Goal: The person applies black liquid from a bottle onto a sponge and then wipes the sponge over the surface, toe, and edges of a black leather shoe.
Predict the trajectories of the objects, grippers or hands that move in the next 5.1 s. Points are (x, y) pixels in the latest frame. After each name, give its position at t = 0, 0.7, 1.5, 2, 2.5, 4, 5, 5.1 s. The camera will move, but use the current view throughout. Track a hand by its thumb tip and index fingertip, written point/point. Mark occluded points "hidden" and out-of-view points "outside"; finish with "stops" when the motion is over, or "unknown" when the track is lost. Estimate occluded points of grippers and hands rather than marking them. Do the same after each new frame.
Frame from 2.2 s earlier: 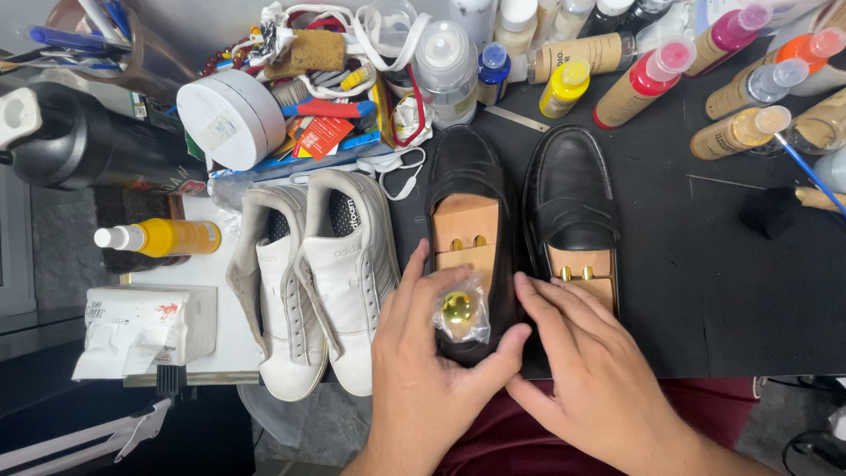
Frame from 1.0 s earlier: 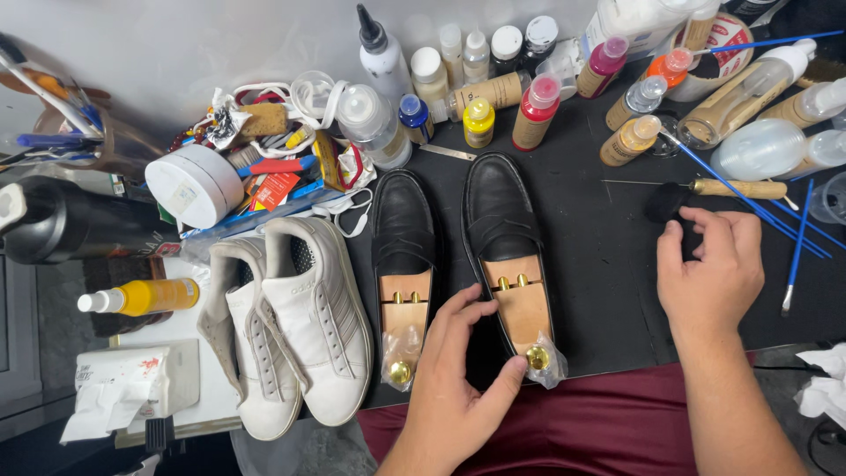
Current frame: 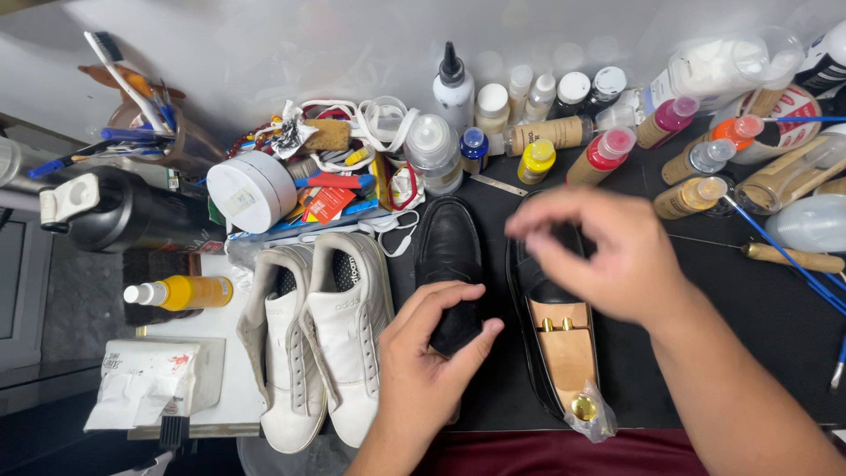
black sponge applicator: (456, 324) (422, 295) (660, 258) (688, 237) (401, 145) (604, 351) (583, 328) (582, 329)
white squeeze bottle with black nozzle: (453, 95) (484, 49) (684, 275) (673, 274) (673, 275) (678, 274) (765, 322) (764, 322)
left hand: (496, 326)/(475, 289) (478, 316)/(444, 245) (752, 283)/(687, 257) (771, 246)/(732, 216) (436, 134)/(414, 117) (608, 364)/(597, 296) (575, 340)/(554, 303) (575, 340)/(554, 303)
right hand: (531, 241)/(521, 219) (473, 67)/(512, 33) (645, 294)/(714, 261) (625, 283)/(704, 254) (620, 273)/(667, 249) (651, 293)/(692, 243) (750, 329)/(721, 310) (753, 333)/(721, 310)

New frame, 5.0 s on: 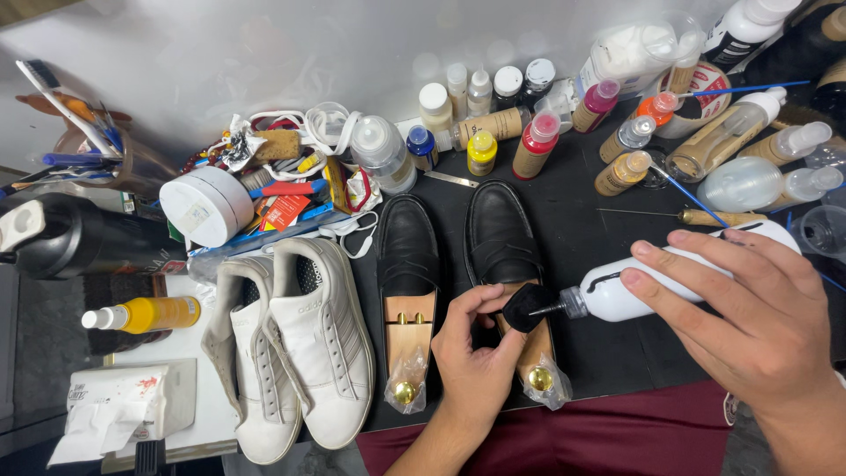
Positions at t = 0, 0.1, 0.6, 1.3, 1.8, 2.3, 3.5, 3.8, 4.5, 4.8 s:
black leather loafer with shoe tree: (508, 275) (508, 275) (508, 275) (508, 275) (508, 275) (508, 275) (508, 275) (508, 275) (510, 286) (520, 299)
black sponge applicator: (525, 308) (524, 309) (524, 308) (525, 305) (522, 303) (521, 304) (520, 290) (536, 296) (586, 290) (583, 313)
white squeeze bottle with black nozzle: (668, 278) (666, 277) (660, 277) (653, 272) (650, 270) (655, 269) (646, 225) stops
left hand: (520, 321)/(496, 287) (520, 321)/(496, 287) (522, 321)/(495, 285) (519, 319)/(493, 283) (518, 315)/(492, 281) (517, 316)/(490, 280) (515, 308)/(485, 270) (531, 314)/(496, 275) (540, 312)/(456, 261) (508, 281)/(454, 265)
right hand: (660, 287)/(631, 272) (663, 290)/(631, 272) (657, 290)/(621, 276) (649, 292)/(614, 268) (644, 299)/(609, 271) (649, 286)/(614, 265) (617, 244)/(667, 205) (624, 281)/(680, 254) (583, 302)/(575, 282) (577, 321)/(570, 294)

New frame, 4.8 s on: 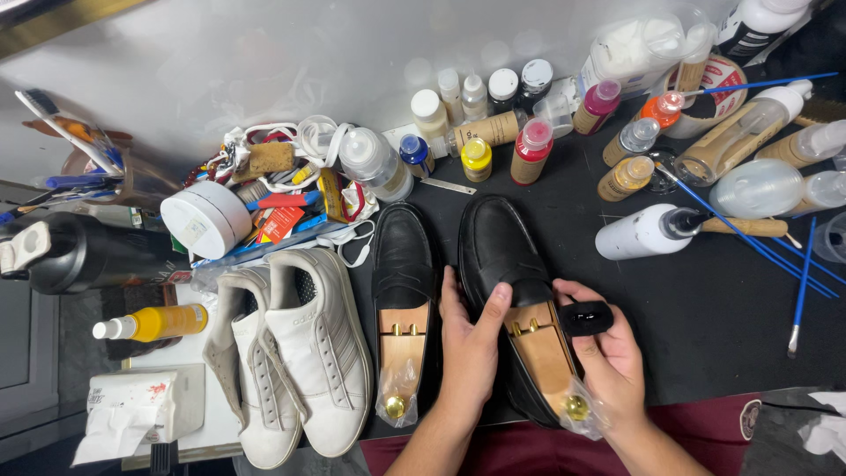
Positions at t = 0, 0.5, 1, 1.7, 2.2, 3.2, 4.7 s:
black leather loafer with shoe tree: (520, 304) (504, 352) (506, 374) (506, 375) (504, 352) (498, 296) (537, 371)
black sponge applicator: (584, 319) (612, 323) (580, 337) (562, 342) (550, 408) (573, 417) (548, 278)
left hand: (505, 287)/(454, 267) (462, 334)/(499, 297) (464, 375)/(501, 304) (462, 377)/(503, 306) (445, 333)/(499, 310) (439, 281)/(491, 268) (518, 381)/(503, 302)
right hand: (578, 326)/(571, 298) (608, 337)/(603, 308) (589, 348)/(593, 318) (593, 354)/(599, 323) (569, 413)/(568, 380) (596, 434)/(599, 405) (565, 298)/(568, 267)

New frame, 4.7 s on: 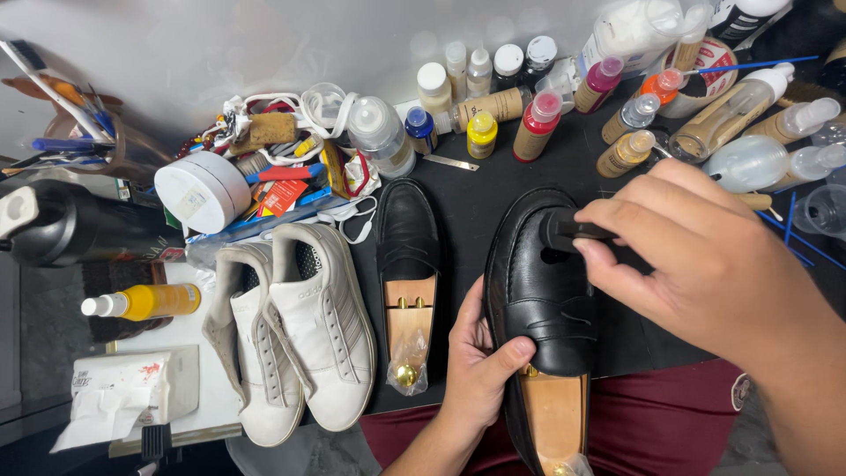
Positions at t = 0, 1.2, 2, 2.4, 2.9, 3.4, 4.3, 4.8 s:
black leather loafer with shoe tree: (545, 333) (527, 336) (532, 344) (526, 340) (512, 329) (520, 333) (525, 323) (517, 310)
black sponge applicator: (563, 231) (588, 243) (585, 241) (582, 248) (565, 329) (579, 284) (564, 278) (538, 316)
left hand: (528, 340)/(508, 270) (477, 333)/(528, 293) (495, 347)/(516, 275) (489, 343)/(522, 287) (444, 305)/(505, 295) (461, 309)/(524, 291) (467, 296)/(531, 292) (462, 280)/(523, 279)
right hand: (579, 251)/(584, 219) (588, 256)/(609, 241) (585, 247)/(605, 241) (575, 248)/(596, 242) (561, 318)/(583, 316) (583, 306)/(597, 281) (569, 288)/(582, 266) (545, 339)/(546, 309)

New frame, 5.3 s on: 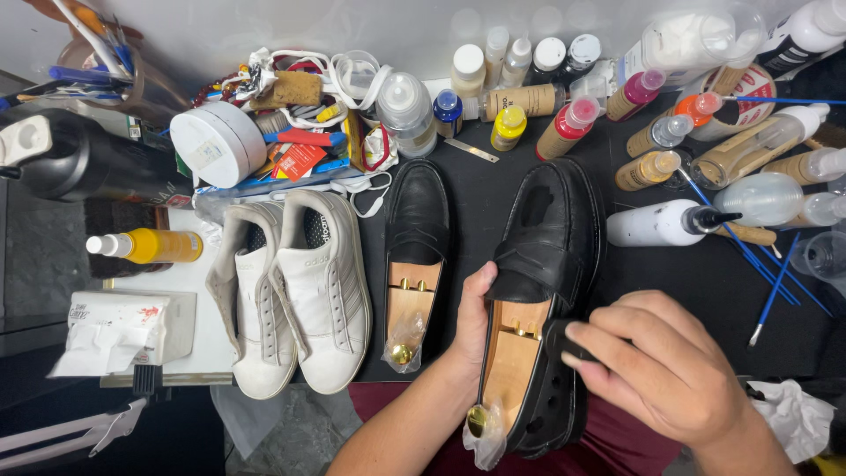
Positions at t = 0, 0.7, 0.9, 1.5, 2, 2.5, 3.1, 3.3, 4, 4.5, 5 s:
black leather loafer with shoe tree: (541, 304) (541, 304) (538, 308) (533, 303) (541, 299) (538, 299) (525, 294) (526, 296) (532, 296) stops
black sponge applicator: (563, 340) (570, 333) (577, 310) (581, 304) (583, 302) (582, 295) (543, 380) (564, 319) (551, 399) (555, 397) (562, 335)
left hand: (487, 261)/(546, 285) (483, 268)/(546, 281) (481, 267)/(545, 279) (475, 264)/(538, 276) (478, 273)/(544, 282) (472, 253)/(538, 266) (469, 246)/(558, 253) (469, 243)/(552, 248) (479, 244)/(564, 260) (478, 246)/(563, 258) (471, 249)/(543, 254)
right hand: (577, 363)/(581, 326) (573, 360)/(587, 326) (598, 336)/(590, 300) (604, 328)/(598, 294) (585, 314)/(605, 288) (603, 304)/(599, 281) (567, 407)/(552, 379) (587, 340)/(571, 315) (589, 429)/(565, 399) (585, 424)/(561, 392) (562, 361)/(568, 327)

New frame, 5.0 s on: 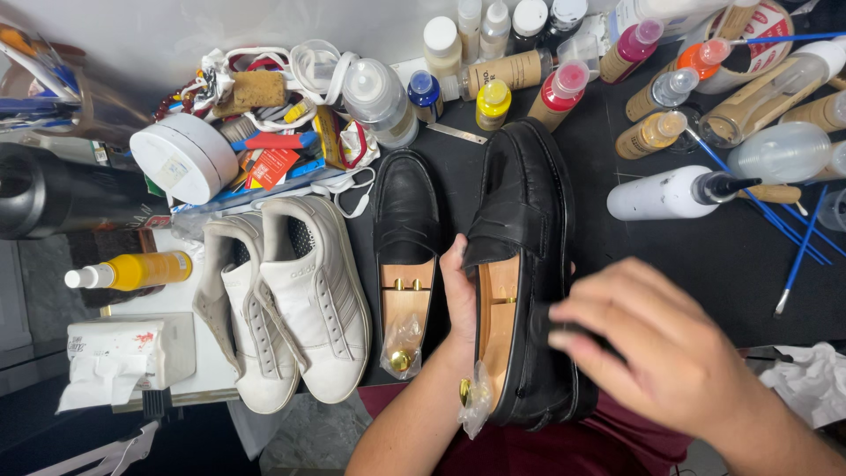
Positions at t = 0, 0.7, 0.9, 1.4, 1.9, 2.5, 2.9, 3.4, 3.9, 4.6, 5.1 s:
black leather loafer with shoe tree: (525, 272) (529, 275) (530, 279) (536, 279) (497, 280) (504, 289) (495, 278) (499, 270) (516, 284) (524, 296) (525, 303)
black sponge applicator: (551, 327) (595, 299) (570, 306) (591, 301) (595, 355) (586, 304) (597, 349) (588, 339) (588, 282) (572, 287) (563, 273)
left hand: (457, 233)/(534, 230) (467, 230)/(548, 229) (470, 228)/(542, 223) (470, 233)/(545, 235) (420, 298)/(497, 235) (433, 309)/(503, 268) (425, 291)/(497, 256) (426, 284)/(493, 237) (446, 285)/(519, 250) (457, 283)/(527, 263) (464, 282)/(534, 263)
right hand: (553, 352)/(556, 318) (631, 307)/(598, 285) (598, 332)/(574, 306) (629, 324)/(597, 289) (609, 381)/(602, 329) (591, 319)/(595, 277) (603, 363)/(602, 321) (592, 356)/(593, 314) (588, 290)/(601, 257) (580, 305)/(574, 267) (573, 295)/(573, 249)

